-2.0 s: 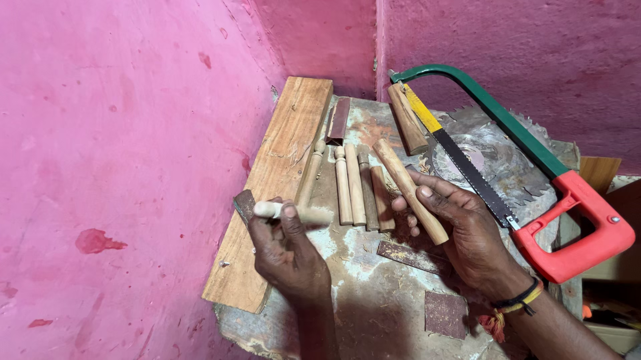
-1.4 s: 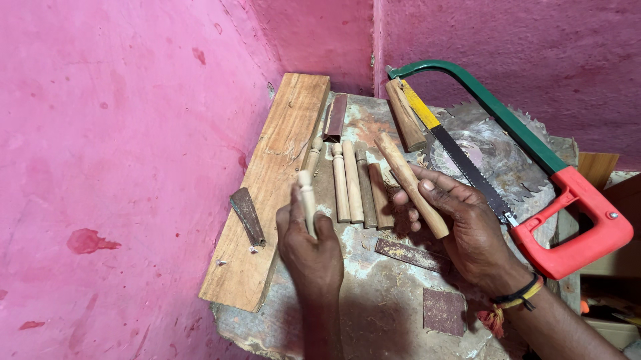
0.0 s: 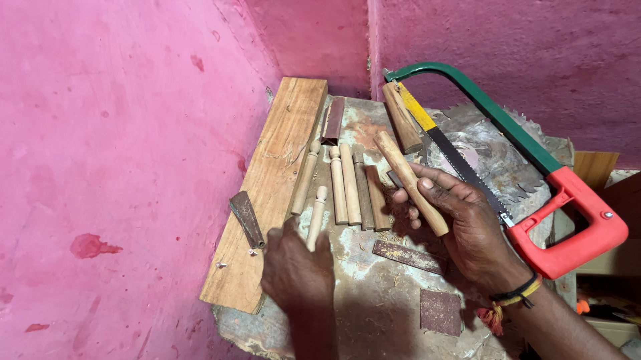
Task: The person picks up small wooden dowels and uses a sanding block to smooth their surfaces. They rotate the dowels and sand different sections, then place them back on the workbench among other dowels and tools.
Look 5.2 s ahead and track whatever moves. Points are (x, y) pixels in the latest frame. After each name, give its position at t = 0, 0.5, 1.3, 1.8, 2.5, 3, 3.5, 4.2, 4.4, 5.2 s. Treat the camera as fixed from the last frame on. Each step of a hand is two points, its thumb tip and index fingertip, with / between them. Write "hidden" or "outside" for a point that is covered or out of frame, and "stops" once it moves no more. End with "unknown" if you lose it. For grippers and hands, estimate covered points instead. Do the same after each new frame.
pale wooden peg with knob: (317, 218) (312, 210) (317, 179) stops
plain pale wooden dowel: (350, 184) (350, 184) (350, 184) (350, 184) (350, 184) (350, 184) (350, 183) (348, 192) (349, 191) (375, 190)
left hand: (325, 241)/(290, 226) (316, 238)/(297, 238) (335, 217)/(326, 224) (348, 218)/(339, 232) (324, 214)/(308, 215) (324, 208)/(312, 208) (359, 210)/(349, 213) (357, 225)/(333, 219) (360, 221)/(342, 215) (385, 228)/(387, 217)
right hand: (426, 182)/(404, 168) (424, 181)/(404, 166) (425, 184)/(405, 170) (429, 184)/(407, 170) (428, 184)/(408, 171) (425, 186)/(405, 170) (428, 182)/(407, 168) (429, 180)/(408, 166) (428, 181)/(409, 167) (406, 199)/(394, 182)

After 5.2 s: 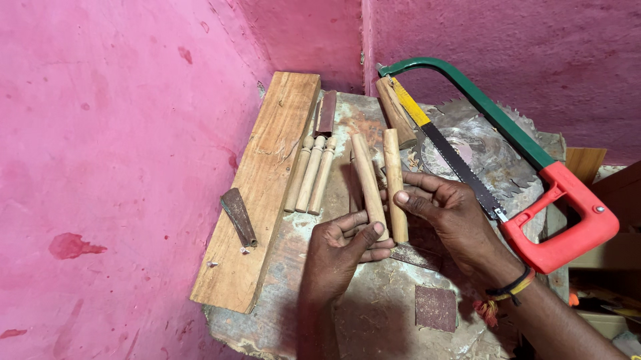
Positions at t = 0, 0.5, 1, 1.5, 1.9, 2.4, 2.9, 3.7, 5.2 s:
pinkish wooden peg with knob: (322, 176) (322, 176) (322, 176) (322, 176) (322, 176) (322, 176) (322, 176) (322, 176) (343, 179)
plain pale wooden dowel: (370, 186) (378, 189) (377, 191) (378, 194) (377, 200) (353, 184) (349, 185) (348, 178) (441, 175)
long tan wooden dowel: (396, 186) (394, 186) (392, 187) (397, 182) (399, 180) (400, 203) (398, 206) (393, 205) (397, 212)
left hand: (380, 225)/(381, 214) (384, 230)/(388, 219) (383, 231)/(387, 218) (383, 234)/(377, 212) (382, 233)/(376, 210) (356, 219)/(371, 217) (347, 214)/(361, 202) (350, 212)/(354, 198) (351, 211)/(331, 204)
right hand: (401, 195)/(389, 178) (399, 200)/(391, 178) (398, 203)/(390, 179) (402, 199)/(397, 176) (402, 196)/(398, 172) (393, 213)/(400, 171) (392, 218)/(395, 188) (391, 216)/(400, 190) (428, 171)/(425, 186)

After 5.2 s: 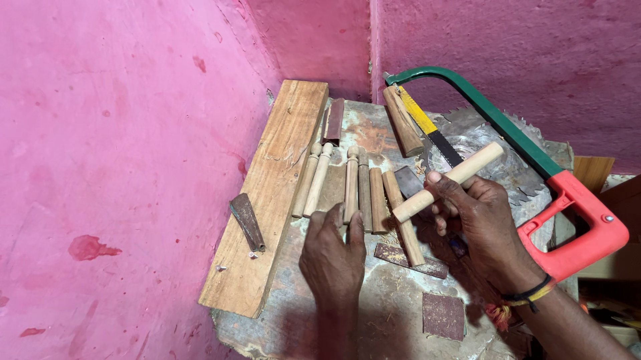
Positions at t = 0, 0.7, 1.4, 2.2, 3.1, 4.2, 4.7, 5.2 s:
pale wooden peg with knob: (317, 181) (326, 181) (305, 160) (332, 226) (329, 229) (311, 229) (314, 227) (316, 228)
plain pale wooden dowel: (448, 182) (445, 183) (448, 181) (446, 181) (443, 185) (406, 182) (395, 205) (396, 206)
left hand: (357, 217)/(338, 210) (328, 215)/(311, 211) (313, 206)/(324, 204) (387, 223)/(373, 201) (388, 224)/(376, 203) (368, 220)/(358, 200) (372, 222)/(362, 202) (373, 223)/(365, 203)
right hand: (435, 178)/(432, 194) (432, 179)/(431, 197) (441, 175)/(433, 189) (439, 181)/(425, 187) (430, 188)/(416, 192) (424, 197)/(404, 180) (420, 215)/(402, 190) (422, 216)/(403, 192)

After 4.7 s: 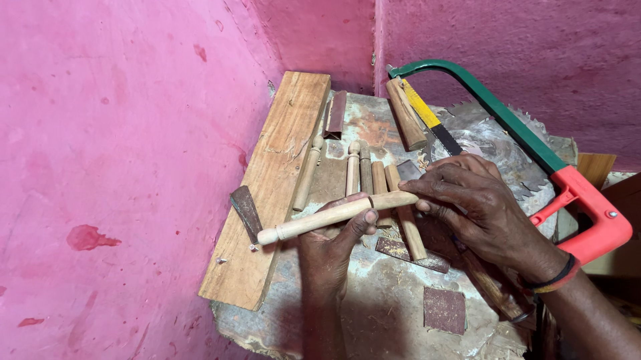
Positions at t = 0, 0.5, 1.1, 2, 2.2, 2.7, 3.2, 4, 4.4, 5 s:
pale wooden peg with knob: (314, 221) (317, 222) (298, 200) (331, 191) (331, 189) (335, 185) (337, 186) (342, 180) stops
tan wooden peg with knob: (307, 174) (307, 174) (307, 174) (307, 174) (307, 174) (307, 174) (307, 174) (307, 174) (327, 178) (321, 185)
plain pale wooden dowel: (397, 199) (398, 200) (407, 178) (417, 166) (416, 166) (414, 168) (413, 169) stops
left hand: (373, 216)/(363, 196) (374, 217)/(366, 198) (345, 203)/(355, 211) (333, 219)/(313, 220) (332, 221)/(308, 216) (334, 219)/(315, 211) (341, 219)/(320, 207) (328, 208)/(301, 201) (328, 210)/(316, 214) (317, 213)/(302, 213)
right hand: (422, 209)/(404, 184) (424, 211)/(405, 186) (427, 191)/(416, 166) (437, 180)/(428, 156) (435, 180)/(428, 157) (433, 182)/(426, 160) stops

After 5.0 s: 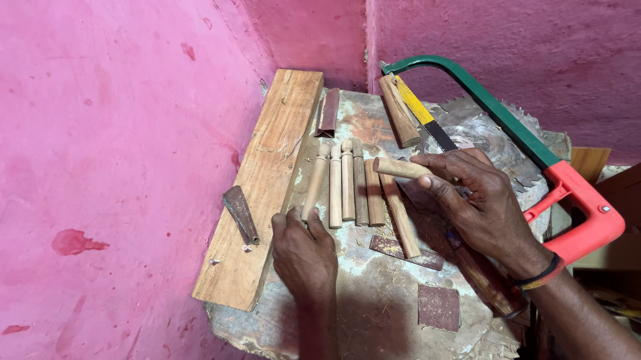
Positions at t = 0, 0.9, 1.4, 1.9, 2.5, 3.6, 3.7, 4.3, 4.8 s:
tan wooden peg with knob: (314, 184) (293, 207) (296, 214) (296, 214) (303, 217) (307, 218) (307, 218) (300, 186) (317, 188)
plain pale wooden dowel: (404, 169) (384, 194) (385, 198) (384, 200) (467, 138) (424, 175) (424, 175) (446, 172) (445, 171)
left hand: (312, 211)/(297, 212) (347, 205)/(343, 192) (356, 211)/(346, 194) (359, 213)/(352, 198) (360, 214)/(352, 195) (362, 212)/(356, 194) (362, 211)/(356, 193) (305, 217)/(303, 197) (317, 210)/(304, 213)
right hand: (424, 182)/(417, 160) (405, 204)/(395, 181) (408, 206)/(398, 183) (408, 207)/(397, 186) (463, 153)/(440, 137) (422, 176)/(403, 174) (423, 177)/(404, 175) (450, 153)/(418, 168) (450, 153)/(414, 167)

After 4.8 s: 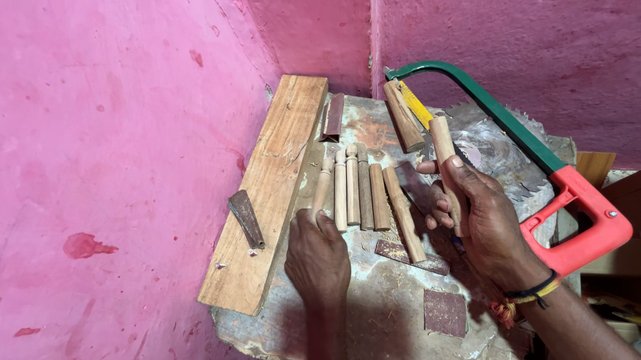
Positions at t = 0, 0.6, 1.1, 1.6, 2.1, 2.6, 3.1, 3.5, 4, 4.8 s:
pale wooden peg with knob: (340, 190) (340, 190) (340, 190) (340, 191) (334, 191) (329, 191) (318, 189) stops
tan wooden peg with knob: (322, 192) (326, 193) (327, 190) (328, 190) (322, 189) (318, 190) (307, 184) stops
left hand: (322, 214)/(309, 217) (330, 214)/(312, 206) (331, 219)/(313, 202) (345, 217)/(317, 196) (339, 216)/(311, 201) (334, 218)/(305, 210) (318, 217)/(299, 212) (314, 214)/(300, 218) (325, 208)/(307, 204) (353, 213)/(338, 197)

